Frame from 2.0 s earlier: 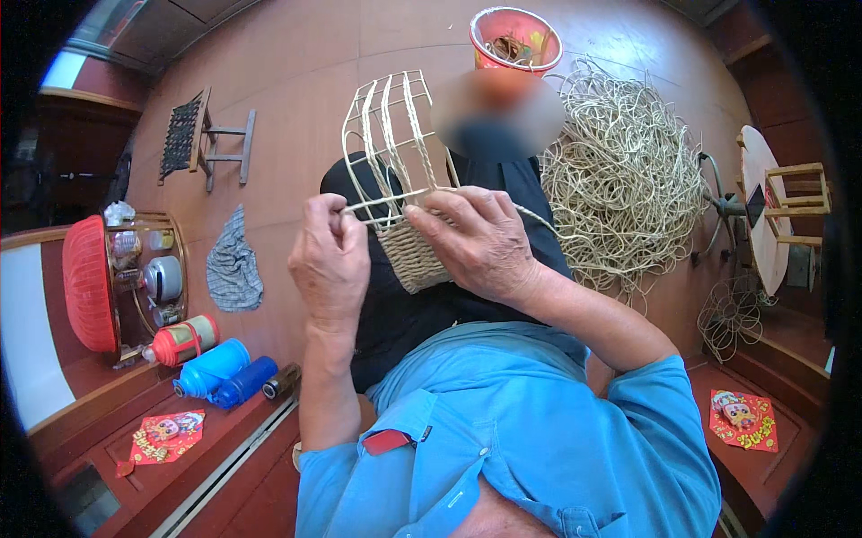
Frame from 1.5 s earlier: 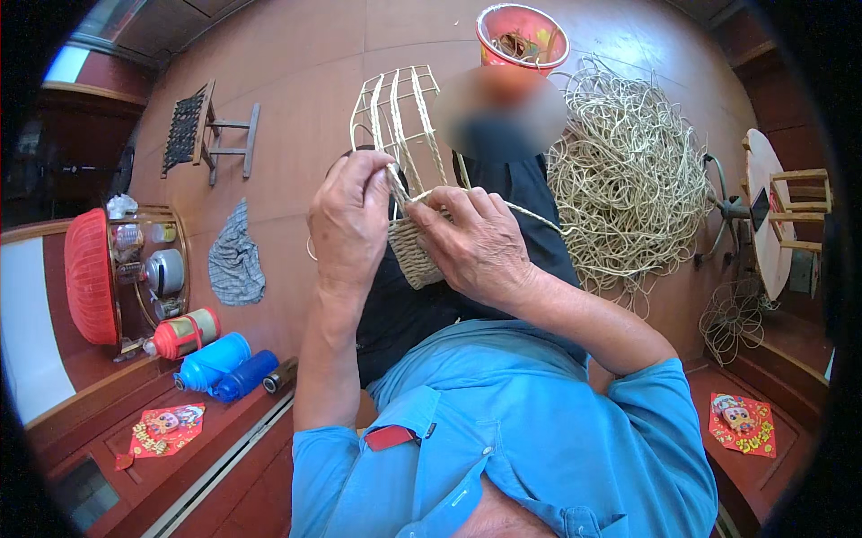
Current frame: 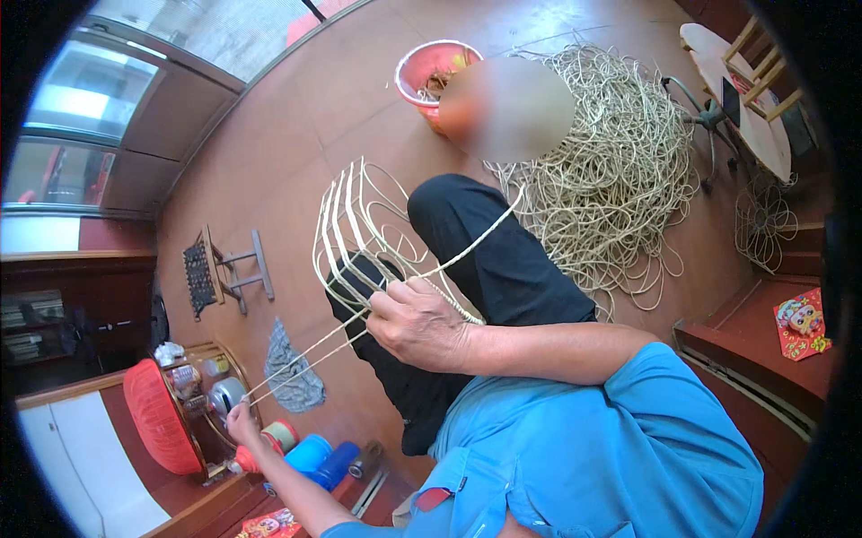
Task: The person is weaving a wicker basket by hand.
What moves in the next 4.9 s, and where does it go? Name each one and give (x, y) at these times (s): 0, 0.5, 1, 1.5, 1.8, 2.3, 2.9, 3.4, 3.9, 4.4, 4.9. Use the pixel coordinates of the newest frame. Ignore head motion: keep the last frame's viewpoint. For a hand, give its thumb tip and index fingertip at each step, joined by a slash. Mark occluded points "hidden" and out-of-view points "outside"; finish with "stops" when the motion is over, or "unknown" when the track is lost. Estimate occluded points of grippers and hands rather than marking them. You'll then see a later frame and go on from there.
partly woven wicker basket: (384, 262) (393, 251) (392, 250) (387, 251) (393, 250) (388, 251) (396, 248) (389, 252) (398, 250) (403, 250) (420, 248)
long wicker weaving strand: (307, 352) (367, 303) (345, 325) (312, 341) (360, 311) (326, 339) (374, 306) (356, 339) (344, 308) (355, 325) (350, 323)
left hand: (245, 400)/(243, 402) (347, 315)/(352, 312) (298, 332)/(298, 319) (245, 390)/(247, 395) (322, 326)/(322, 313) (256, 393)/(260, 397) (364, 323)/(363, 309) (286, 359)/(283, 361) (314, 342)/(313, 341) (380, 317)/(382, 306) (385, 304)/(397, 297)
right hand: (382, 330)/(393, 330) (384, 318)/(400, 318) (383, 320)/(399, 320) (380, 324)/(398, 324) (386, 321)/(400, 321) (387, 323)/(399, 323) (389, 312)/(402, 312) (390, 313)/(405, 313) (390, 312)/(400, 311) (391, 311)/(405, 308) (413, 298)/(407, 295)

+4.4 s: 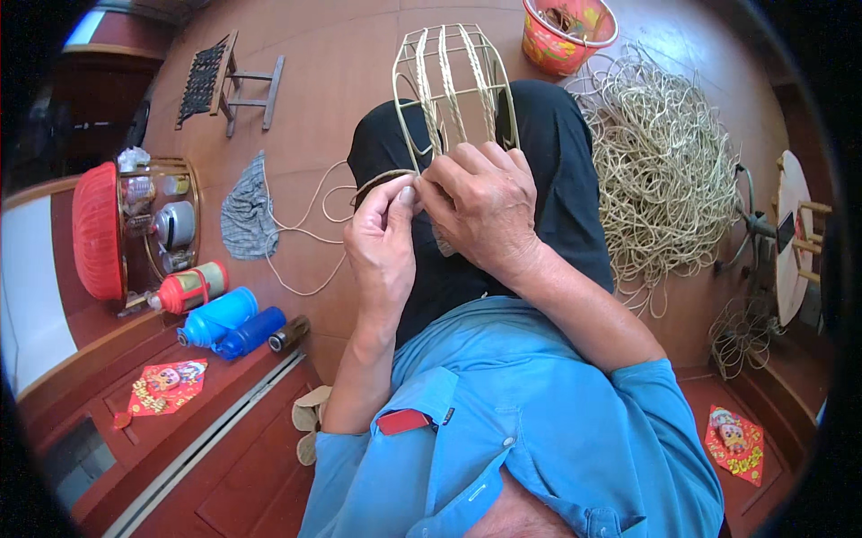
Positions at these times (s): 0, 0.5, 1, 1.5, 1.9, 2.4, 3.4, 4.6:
partly woven wicker basket: (455, 132) (470, 139) (475, 134) (481, 138) (475, 125) (470, 147) (475, 143) (465, 133)
long wicker weaving strand: (370, 183) (366, 177) (359, 174) (364, 173) (362, 175) (461, 155) (484, 293) (481, 284)
left hand: (406, 186)/(411, 175) (415, 174)/(429, 174) (422, 173)/(441, 170) (426, 170)/(443, 172) (436, 190)/(428, 173) (254, 217)/(264, 230) (415, 200)/(415, 183) (415, 167)/(415, 150)
right hand: (428, 184)/(447, 188) (460, 181)/(458, 175) (458, 173)/(432, 147) (461, 171)/(454, 159) (431, 186)/(424, 169) (645, 114)/(640, 98) (697, 209)/(700, 191) (452, 177)/(438, 162)

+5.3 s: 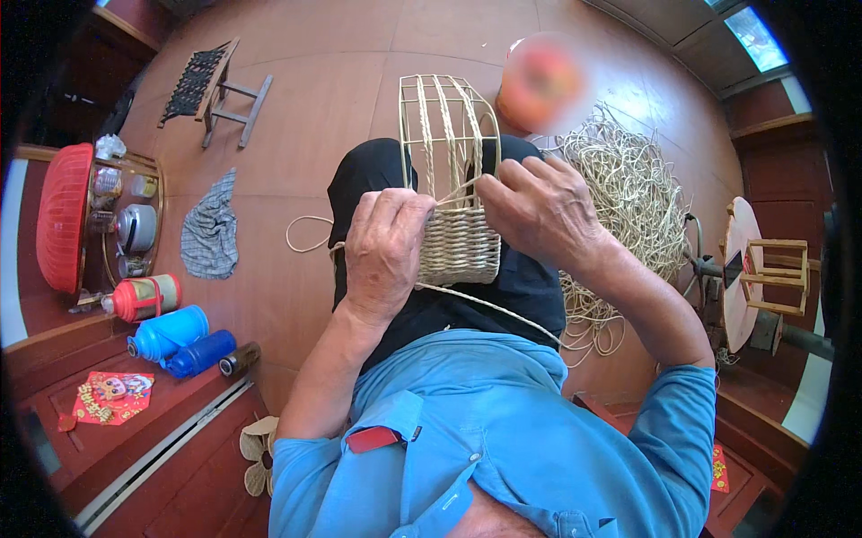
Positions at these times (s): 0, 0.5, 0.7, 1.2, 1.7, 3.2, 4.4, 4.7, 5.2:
long wicker weaving strand: (458, 192) (465, 164) (454, 159) (480, 70) (478, 97) (406, 122) (411, 168) stops
left hand: (422, 215)/(429, 204) (420, 218)/(422, 211) (424, 217)/(424, 209) (426, 221)/(432, 211) (435, 207)/(433, 204) (448, 234)/(436, 212) (467, 225)/(484, 198) stops
right hand: (494, 199)/(498, 196) (489, 118)/(486, 115) (480, 125)/(471, 102) (530, 78)/(508, 46) (530, 130)/(536, 71) (462, 204)/(471, 137) (505, 188)/(505, 168) (498, 195)/(498, 163) (495, 197)/(502, 158)

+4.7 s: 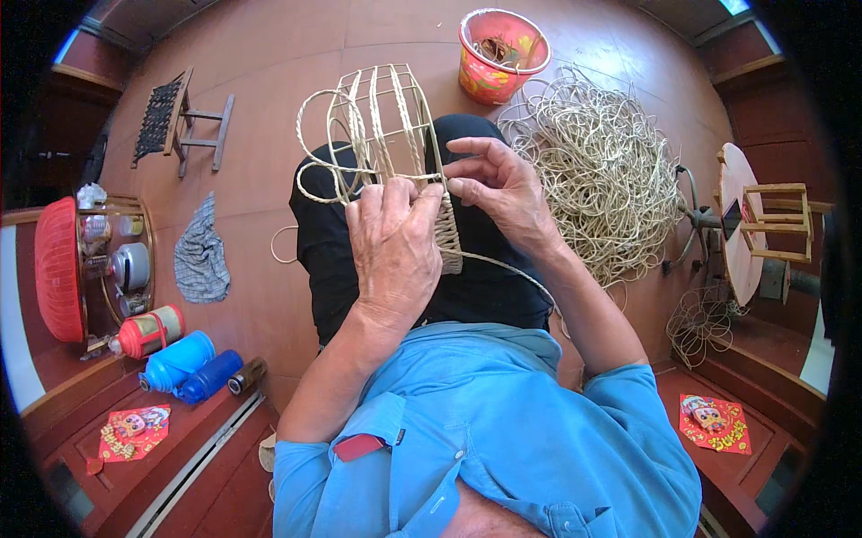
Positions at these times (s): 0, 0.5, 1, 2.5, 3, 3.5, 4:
long wicker weaving strand: (364, 171) (364, 171) (364, 172) (566, 188) (455, 173) (519, 176) (464, 167)
left hand: (423, 213)/(436, 189) (420, 214)/(435, 189) (421, 213)/(436, 188) (466, 197)/(462, 192) (421, 186)/(415, 187) (414, 186)/(405, 188) (404, 188)/(397, 190)
right hand: (453, 180)/(450, 146) (451, 182)/(455, 140) (449, 183)/(451, 148) (655, 176)/(659, 165) (486, 175)/(483, 163) (690, 189)/(692, 175) (530, 175)/(524, 165)

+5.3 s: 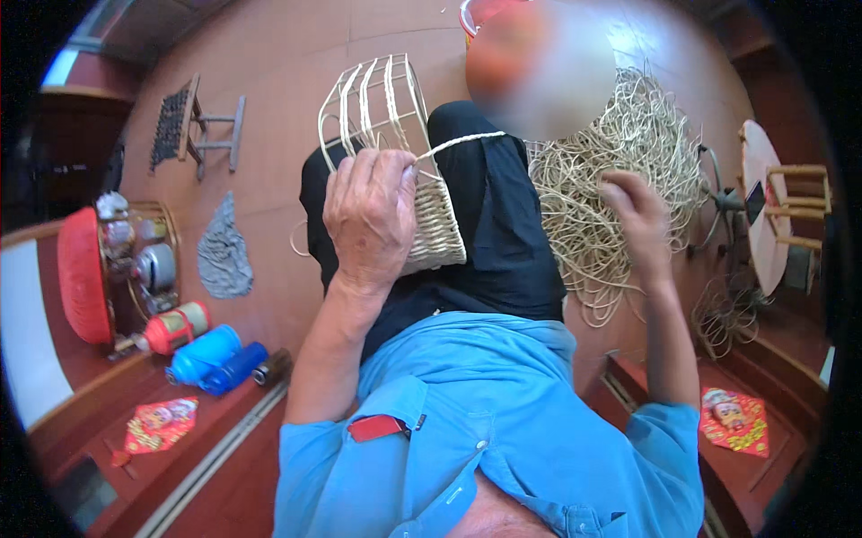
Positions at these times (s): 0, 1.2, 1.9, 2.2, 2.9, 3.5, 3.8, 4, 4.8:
partly woven wicker basket: (391, 159) (398, 159) (397, 155) (384, 162) (394, 169) (399, 168) (396, 173) stops
long wicker weaving strand: (469, 137) (466, 118) (479, 130) (539, 162) (483, 151) (536, 155) (546, 201) (560, 217) (457, 122)
left hand: (410, 168)/(406, 163) (406, 198)/(432, 143) (452, 175)/(468, 147) (473, 177)/(485, 156) (391, 161)/(403, 165) (400, 151)/(408, 153) (388, 154)/(397, 154) (397, 148)/(405, 148) (405, 125)/(403, 114)
right hand: (616, 189)/(614, 179) (448, 184)/(442, 164) (477, 184)/(479, 180) (599, 166)/(609, 167) (603, 193)/(602, 162) (697, 213)/(693, 218) (750, 321)/(750, 311) (733, 278)/(742, 271) (435, 218)/(429, 158)

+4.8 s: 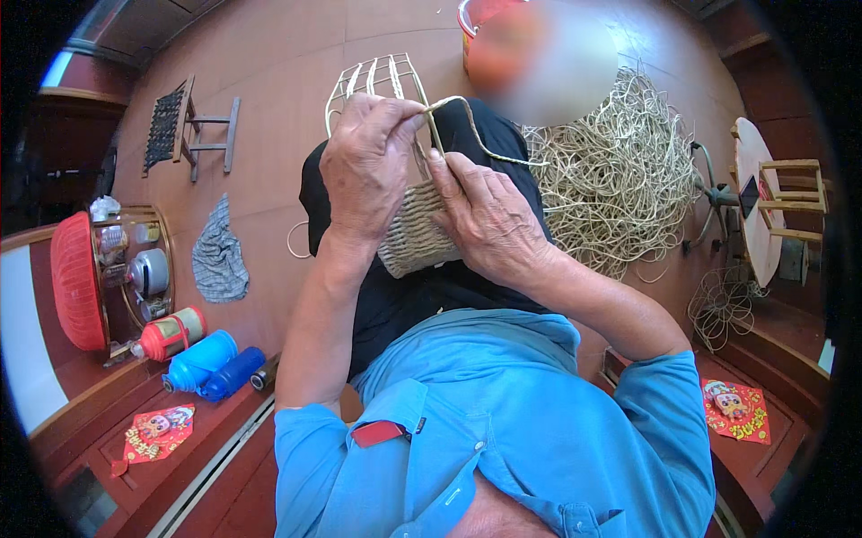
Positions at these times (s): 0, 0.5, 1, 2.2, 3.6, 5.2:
partly woven wicker basket: (401, 172) (399, 163) (394, 164) (399, 164) (393, 148) (395, 150)
long wicker weaving strand: (469, 118) (472, 122) (418, 157) (391, 80) (458, 183) (302, 203)
left hand: (416, 120)/(414, 110) (422, 141)/(407, 83) (344, 200)/(341, 175) (375, 175)/(354, 166) (320, 195)/(318, 199) (244, 230)/(248, 241)
right hand: (445, 214)/(439, 154) (437, 217)/(438, 173) (427, 217)/(400, 182) (411, 238)/(398, 185) (353, 209)/(369, 211) (357, 212)/(371, 210)

